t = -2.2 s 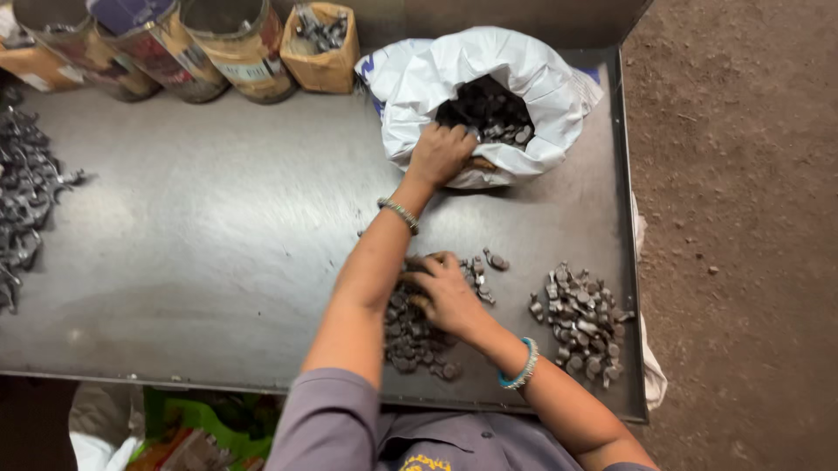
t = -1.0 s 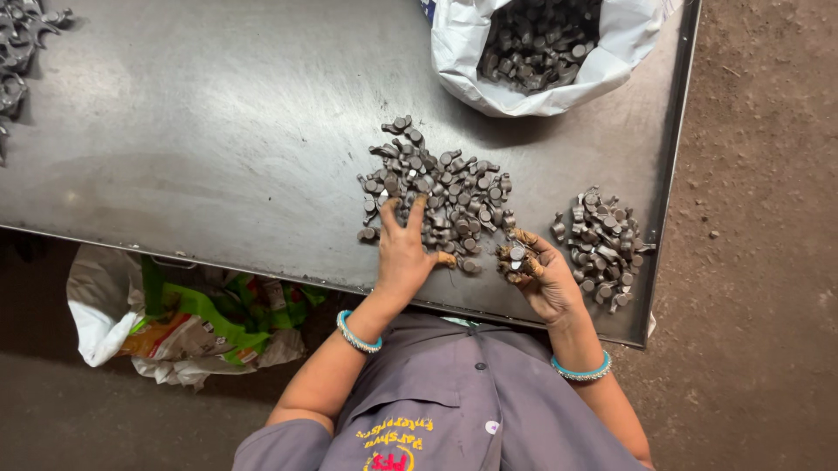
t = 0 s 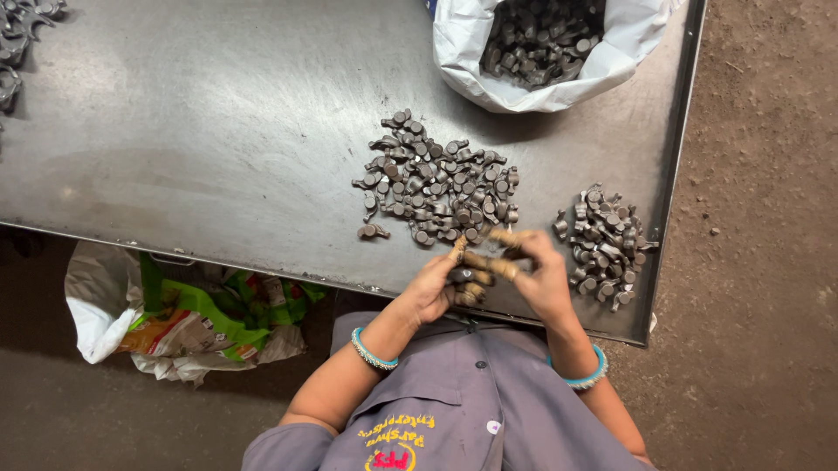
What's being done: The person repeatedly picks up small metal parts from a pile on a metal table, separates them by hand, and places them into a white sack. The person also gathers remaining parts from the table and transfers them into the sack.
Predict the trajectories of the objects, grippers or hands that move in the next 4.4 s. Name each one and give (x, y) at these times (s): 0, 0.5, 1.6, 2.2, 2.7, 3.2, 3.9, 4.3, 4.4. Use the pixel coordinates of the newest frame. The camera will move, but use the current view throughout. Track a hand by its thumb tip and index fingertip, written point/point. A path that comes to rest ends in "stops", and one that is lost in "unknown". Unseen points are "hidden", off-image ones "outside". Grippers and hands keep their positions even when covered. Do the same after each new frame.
right hand: (494, 265)/(501, 231) (519, 231)/(532, 210) (509, 250)/(515, 234) (509, 245)/(499, 239) (504, 212)/(515, 191) (521, 245)/(513, 229) (500, 227)/(503, 206) (500, 244)/(492, 228) (493, 239)/(490, 218)

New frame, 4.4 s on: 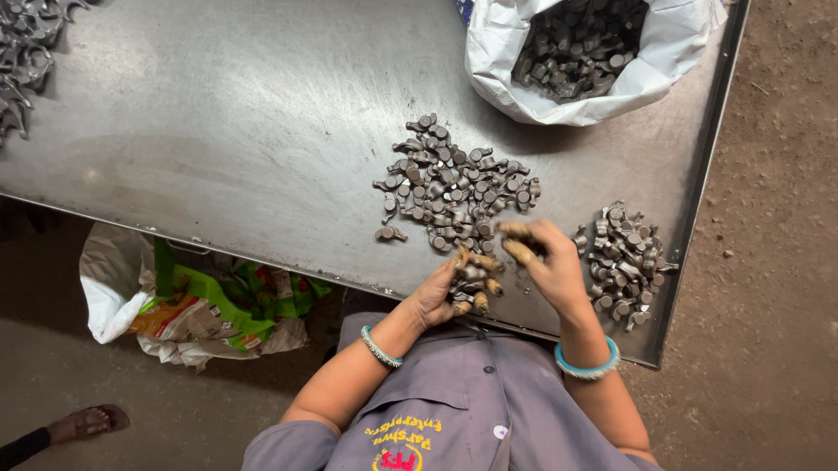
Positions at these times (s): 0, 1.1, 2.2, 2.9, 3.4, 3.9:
left hand: (464, 251)/(490, 258) (463, 257)/(489, 266) (545, 79)/(555, 52) (465, 253)/(474, 245) (446, 268)/(433, 241) (464, 276)/(446, 232)
right hand: (508, 250)/(506, 228) (528, 241)/(513, 228) (496, 263)/(501, 242) (523, 255)/(512, 239) (485, 251)/(467, 224) (514, 259)/(527, 240)

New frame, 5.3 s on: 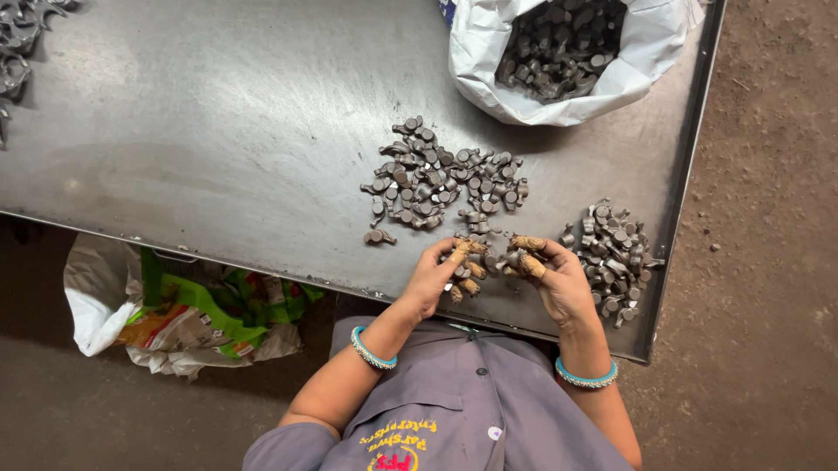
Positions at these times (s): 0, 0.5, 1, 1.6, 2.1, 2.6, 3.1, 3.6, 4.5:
handful of small metal parts: (461, 272) (443, 268) (452, 267) (427, 254) (437, 260) (423, 251) (431, 252) (491, 151) hidden
small metal part: hidden hidden hidden hidden hidden hidden (516, 232) (533, 193) hidden
left hand: (466, 248)/(476, 245) (441, 242)/(452, 242) (440, 232)/(463, 235) (420, 227)/(439, 229) (433, 233)/(451, 235) (411, 218)/(439, 219) (421, 224)/(447, 226) (471, 108)/(504, 113) (388, 261)/(364, 178)
right hand: (525, 258)/(519, 241) (494, 235)/(496, 219) (488, 244)/(483, 236) (486, 238)/(499, 208) (533, 243)/(523, 226) (473, 248)/(478, 222) (527, 219)/(512, 216) (551, 180)/(535, 175) (532, 257)/(545, 239)

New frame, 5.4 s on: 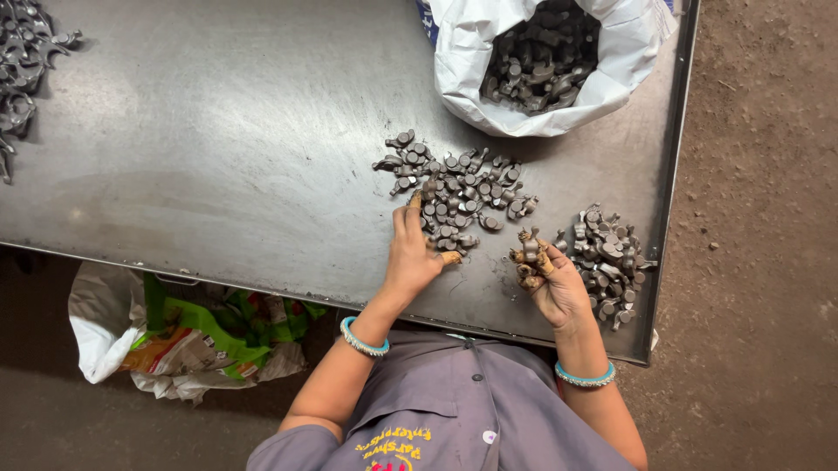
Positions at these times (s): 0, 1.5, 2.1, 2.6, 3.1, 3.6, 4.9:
handful of small metal parts: (529, 254) (440, 271) (452, 263) (429, 263) (457, 271) (439, 270) (500, 166)
left hand: (456, 254)/(419, 199) (439, 250)/(448, 247) (464, 249)/(466, 241) (429, 236)/(439, 231) (469, 255)/(477, 246) (435, 237)/(459, 245) (491, 128)/(513, 130)
right hand: (537, 248)/(527, 236) (478, 248)/(474, 223) (522, 246)/(511, 236) (478, 251)/(485, 230) (529, 255)/(526, 241) (482, 244)/(499, 227) (527, 223)/(528, 181)

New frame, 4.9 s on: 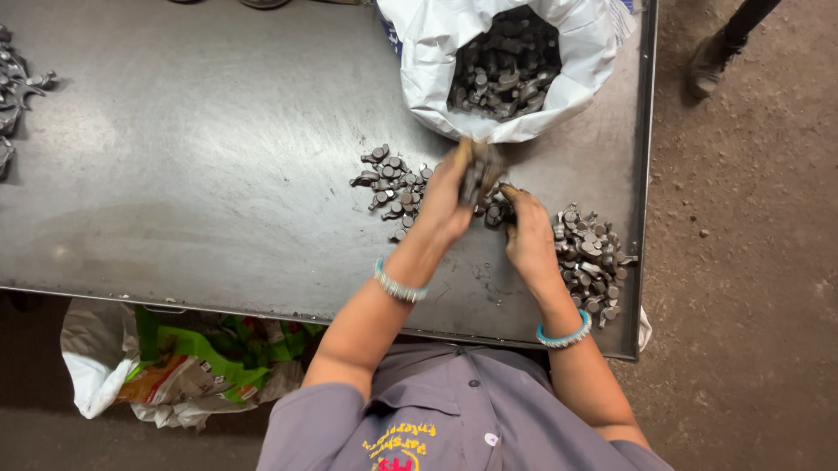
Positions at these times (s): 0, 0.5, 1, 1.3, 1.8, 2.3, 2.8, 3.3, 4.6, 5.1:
handful of small metal parts: hidden (481, 258) (476, 267) (464, 276) (424, 265) (444, 277) (411, 245) hidden (397, 273) (430, 278)
left hand: (465, 136)/(487, 137) (469, 247)/(465, 229) (465, 274)/(463, 260) (434, 250)/(460, 259) (453, 268)/(439, 248) (460, 265)/(461, 262) (423, 226)/(423, 221) (379, 190)/(369, 174) (410, 265)/(407, 241) (448, 265)/(446, 255)
right hand: (511, 227)/(507, 185) (478, 270)/(488, 242) (486, 284)/(494, 261) (479, 275)/(477, 257) (472, 250)/(473, 235) (490, 251)/(486, 238) (450, 247)/(454, 219) (464, 270)/(472, 249) (469, 258)/(475, 244) (518, 256)/(503, 245)

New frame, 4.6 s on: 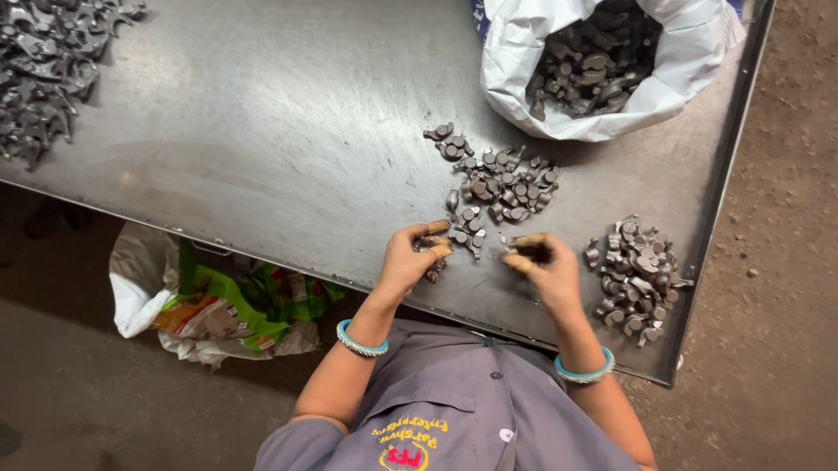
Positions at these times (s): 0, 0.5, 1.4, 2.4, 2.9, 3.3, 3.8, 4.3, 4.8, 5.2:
handful of small metal parts: (432, 255) (465, 266) (456, 261) (449, 258) (470, 272) (455, 251) (583, 72) hidden hidden hidden
small metal part: hidden hidden hidden hidden hidden hidden (490, 242) (483, 255) (430, 226) (451, 235)
left hand: (446, 250)/(447, 225) (485, 256)/(485, 245) (452, 231)/(475, 238) (439, 232)/(466, 233) (462, 241)/(489, 249) (448, 219)/(475, 221) (568, 44)/(572, 21) (462, 237)/(478, 241) (458, 216)/(439, 181) (473, 243)/(463, 213)
right hand: (508, 253)/(516, 240) (559, 260)/(545, 247) (520, 279)/(528, 253) (528, 242)/(526, 224) (510, 253)/(507, 235) (496, 238)/(501, 219) (493, 253)/(496, 236) (510, 251)/(504, 236) (530, 268)/(515, 251) (501, 258)/(508, 242)

